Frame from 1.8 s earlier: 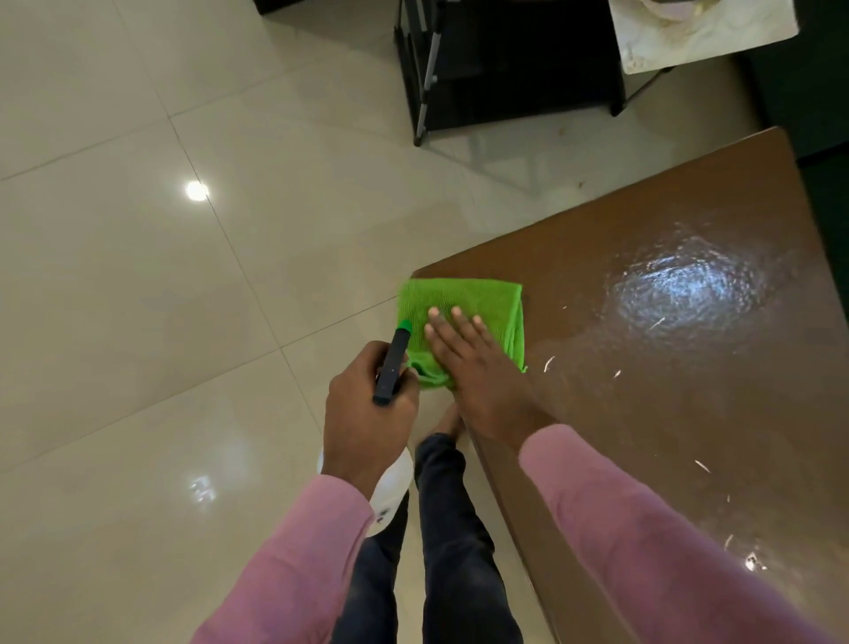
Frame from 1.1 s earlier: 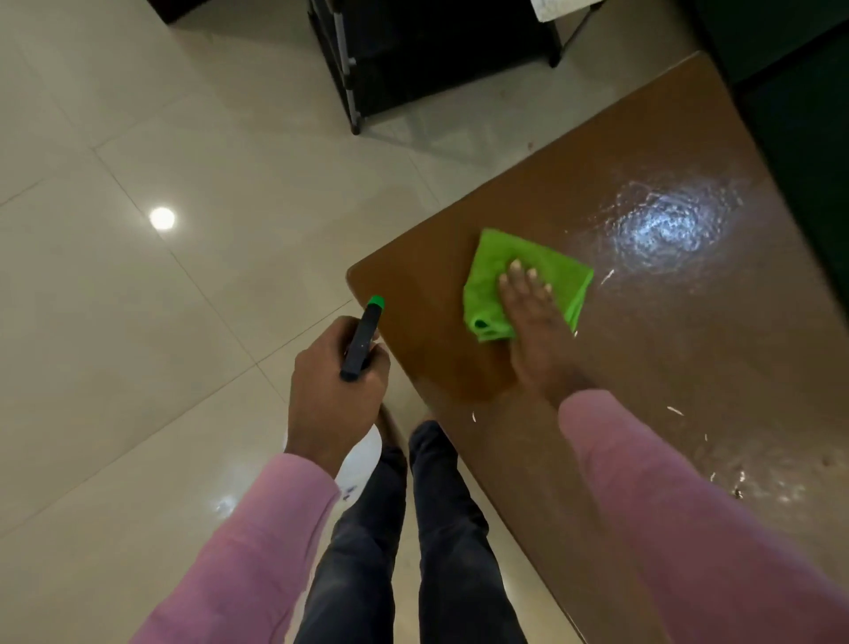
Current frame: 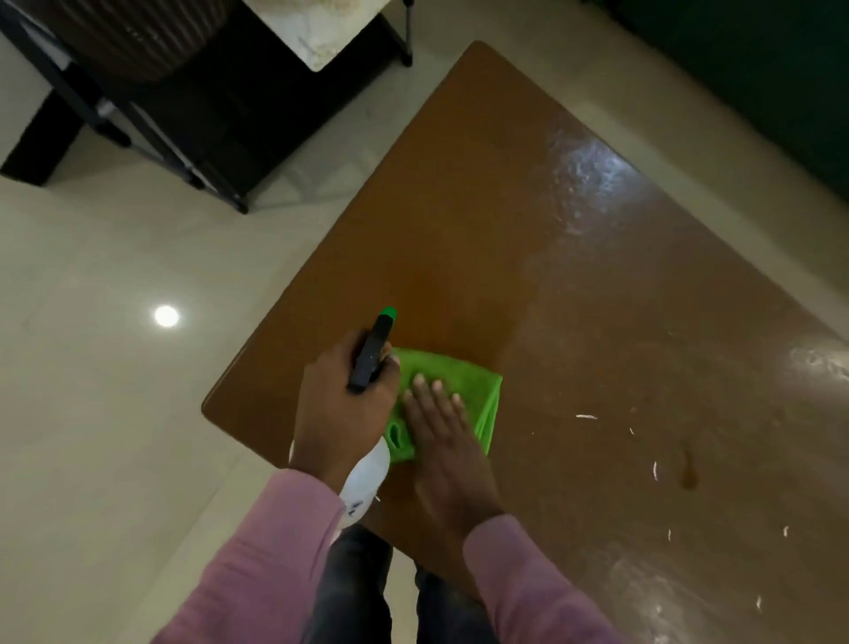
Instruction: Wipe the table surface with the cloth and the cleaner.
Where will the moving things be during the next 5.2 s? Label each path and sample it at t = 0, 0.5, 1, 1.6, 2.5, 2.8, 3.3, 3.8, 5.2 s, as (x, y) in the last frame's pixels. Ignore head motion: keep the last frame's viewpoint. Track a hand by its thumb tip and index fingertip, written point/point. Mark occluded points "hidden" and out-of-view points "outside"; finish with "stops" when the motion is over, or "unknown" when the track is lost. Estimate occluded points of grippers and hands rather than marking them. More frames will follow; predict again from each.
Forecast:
green cleaning cloth: (442, 402) (499, 304) (583, 393) (589, 422) (595, 453) (635, 456) (716, 385) (734, 397) (771, 319)
white spray bottle with green nozzle: (350, 432) (382, 403) (395, 365) (501, 334) (613, 375) (614, 356) (527, 293) (530, 295) (517, 278)
left hand: (395, 353)/(390, 354) (438, 340)/(436, 340) (482, 321)/(480, 323) (593, 314)/(573, 319) (715, 389)/(692, 385) (700, 354)/(684, 363) (587, 254)/(598, 265) (585, 263)/(584, 279) (586, 256)/(571, 261)
right hand: (423, 450)/(408, 388) (470, 352)/(476, 287) (579, 434)/(593, 398) (540, 433)/(593, 400) (520, 397)/(584, 396) (593, 445)/(646, 446) (665, 361)/(720, 352) (700, 379)/(755, 381) (730, 303)/(773, 300)

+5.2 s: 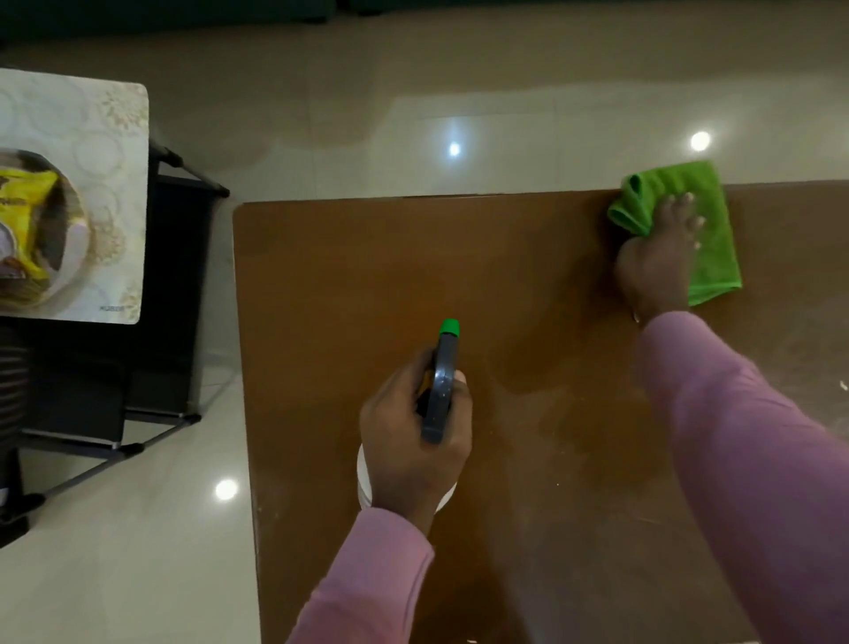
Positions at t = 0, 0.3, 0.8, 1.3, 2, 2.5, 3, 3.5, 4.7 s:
green cleaning cloth: (681, 231) (438, 227) (632, 227) (709, 285) (725, 339) (494, 394) (589, 401) (711, 420) (674, 391)
white spray bottle with green nozzle: (418, 438) (422, 439) (427, 443) (429, 451) (411, 508) (413, 522) (420, 518) (412, 522) outside
left hand: (462, 371)/(457, 367) (465, 373)/(461, 368) (477, 378)/(472, 369) (477, 387)/(472, 379) (454, 441)/(458, 434) (455, 451)/(456, 447) (466, 452)/(464, 449) (454, 450)/(456, 455) outside
right hand: (634, 248)/(670, 204) (412, 266)/(399, 195) (584, 249)/(617, 192) (675, 329)/(702, 274) (686, 359)/(723, 316) (466, 431)/(481, 371) (545, 436)/(578, 379) (678, 437)/(718, 399) (651, 407)/(666, 361)

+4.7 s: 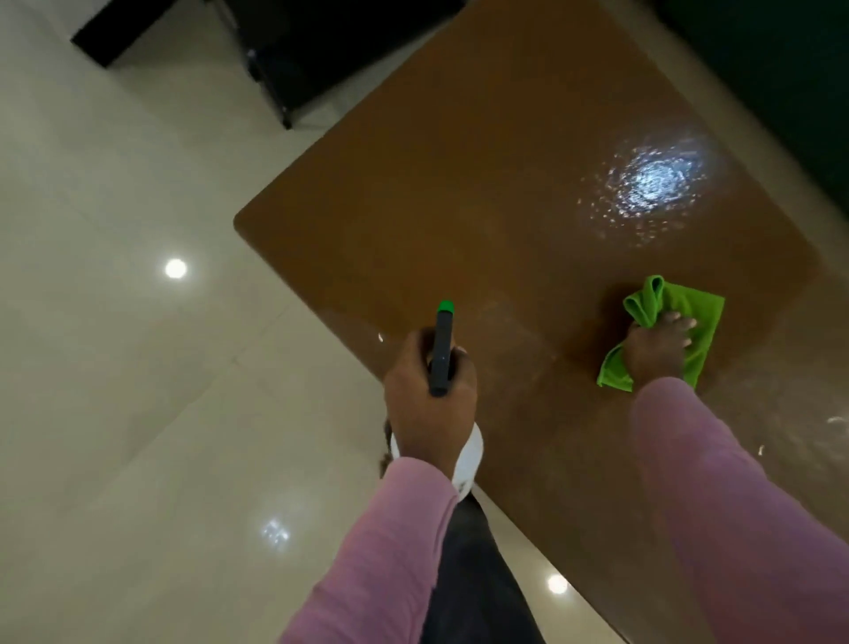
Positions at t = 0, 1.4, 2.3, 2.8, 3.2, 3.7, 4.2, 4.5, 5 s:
green cleaning cloth: (666, 332) (660, 319) (603, 374) (591, 327) (515, 361) (449, 416) (324, 271) (449, 426) (285, 241)
white spray bottle with green nozzle: (438, 414) (583, 600) (471, 602) (410, 576) (363, 523) (322, 489) (320, 514) (311, 513) (321, 541)
left hand: (460, 340)/(455, 339) (584, 514)/(594, 531) (465, 531)/(468, 527) (409, 508)/(410, 499) (373, 455)/(378, 456) (330, 422)/(337, 425) (324, 451)/(331, 447) (316, 446)/(321, 445) (333, 481)/(336, 472)
right hand: (643, 325)/(678, 313) (631, 325)/(650, 287) (580, 416)/(582, 360) (565, 361)/(574, 312) (525, 408)/(503, 351) (465, 464)/(417, 413) (339, 312)/(298, 274) (470, 464)/(417, 429) (298, 280)/(259, 239)

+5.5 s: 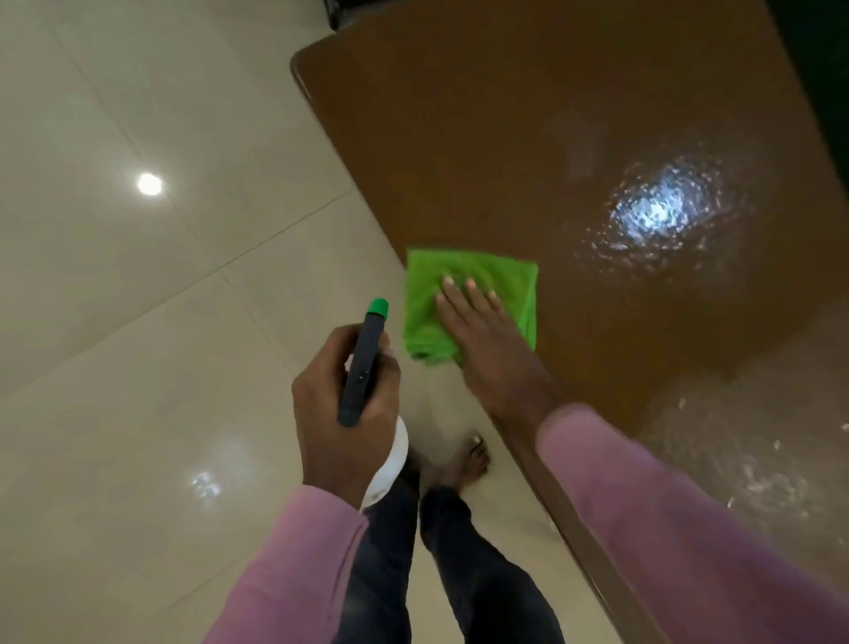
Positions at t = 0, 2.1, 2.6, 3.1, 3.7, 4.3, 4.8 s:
green cleaning cloth: (470, 304) (496, 450) (523, 422) (509, 382) (610, 509) (691, 545) (723, 536)
white spray bottle with green nozzle: (357, 417) (631, 433) (667, 403) (768, 280) (700, 328) (716, 332) (720, 321)
left hand: (383, 349)/(390, 345) (641, 532)/(637, 515) (664, 491)/(668, 471) (789, 356)/(773, 343) (724, 383)/(713, 378) (745, 404)/(723, 394) (758, 390)/(735, 379)
right hand: (466, 346)/(439, 286) (487, 377)/(525, 374) (514, 364)/(566, 378) (466, 338)/(528, 364) (565, 467)/(621, 503) (657, 505)/(707, 539) (695, 506)/(725, 531)

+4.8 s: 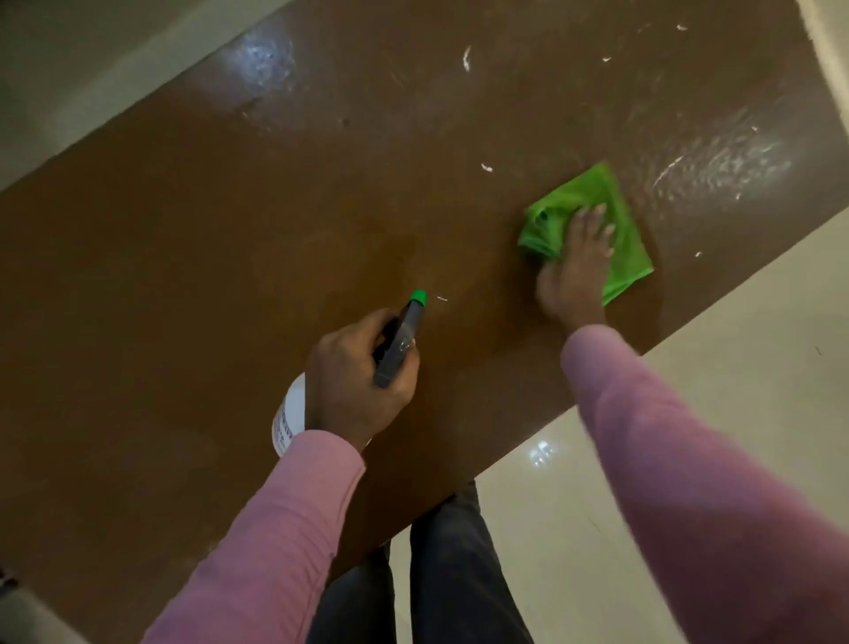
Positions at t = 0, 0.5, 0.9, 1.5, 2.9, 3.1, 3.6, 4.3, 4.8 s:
green cleaning cloth: (588, 234) (437, 327) (548, 166) (536, 90) outside (229, 102) outside (570, 280) outside
white spray bottle with green nozzle: (346, 390) (321, 358) (322, 345) (294, 356) (264, 354) (263, 354) (273, 356) (405, 234) (431, 218)
left hand: (419, 336)/(411, 327) (347, 287)/(351, 309) (349, 282)/(357, 308) (313, 285)/(322, 294) (288, 285)/(297, 295) (292, 288)/(295, 290) (295, 289)/(303, 283) (427, 165)/(417, 152) (432, 146)/(417, 146)
right hand: (554, 266)/(585, 217) (427, 376)/(421, 308) (503, 212)/(537, 149) (510, 137)/(525, 78) (383, 30)/outside (237, 169)/(191, 96) (408, 4)/outside (573, 325)/(539, 277) (485, 32)/outside

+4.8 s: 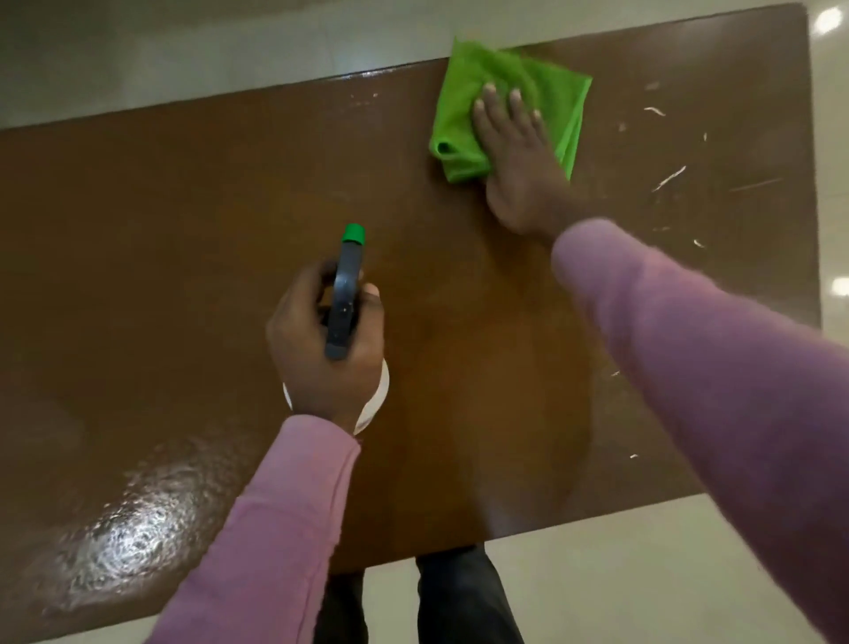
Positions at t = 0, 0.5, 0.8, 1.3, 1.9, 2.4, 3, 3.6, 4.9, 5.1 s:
green cleaning cloth: (509, 113) (564, 479) (543, 132) (572, 369) (566, 488) (558, 485) (531, 469) (627, 470) (624, 413) (808, 338)
white spray bottle with green nozzle: (338, 345) (343, 342) (350, 346) (356, 358) (530, 477) (587, 455) (585, 342) (566, 369) (550, 404) (546, 406)
left hand: (367, 281)/(358, 271) (373, 269)/(362, 261) (386, 279)/(374, 268) (391, 297)/(365, 275) (637, 495)/(622, 485) (674, 455)/(649, 461) (669, 301)/(636, 326) (630, 317)/(622, 331) (612, 365)/(598, 350) (623, 370)/(601, 349)
right hand: (500, 172)/(486, 101) (558, 526)/(533, 456) (528, 184)/(523, 120) (563, 424)/(550, 358) (503, 512)/(508, 455) (505, 505)/(518, 445) (488, 531)/(516, 451) (620, 514)/(615, 446) (596, 454)/(629, 392) (778, 344)/(814, 313)

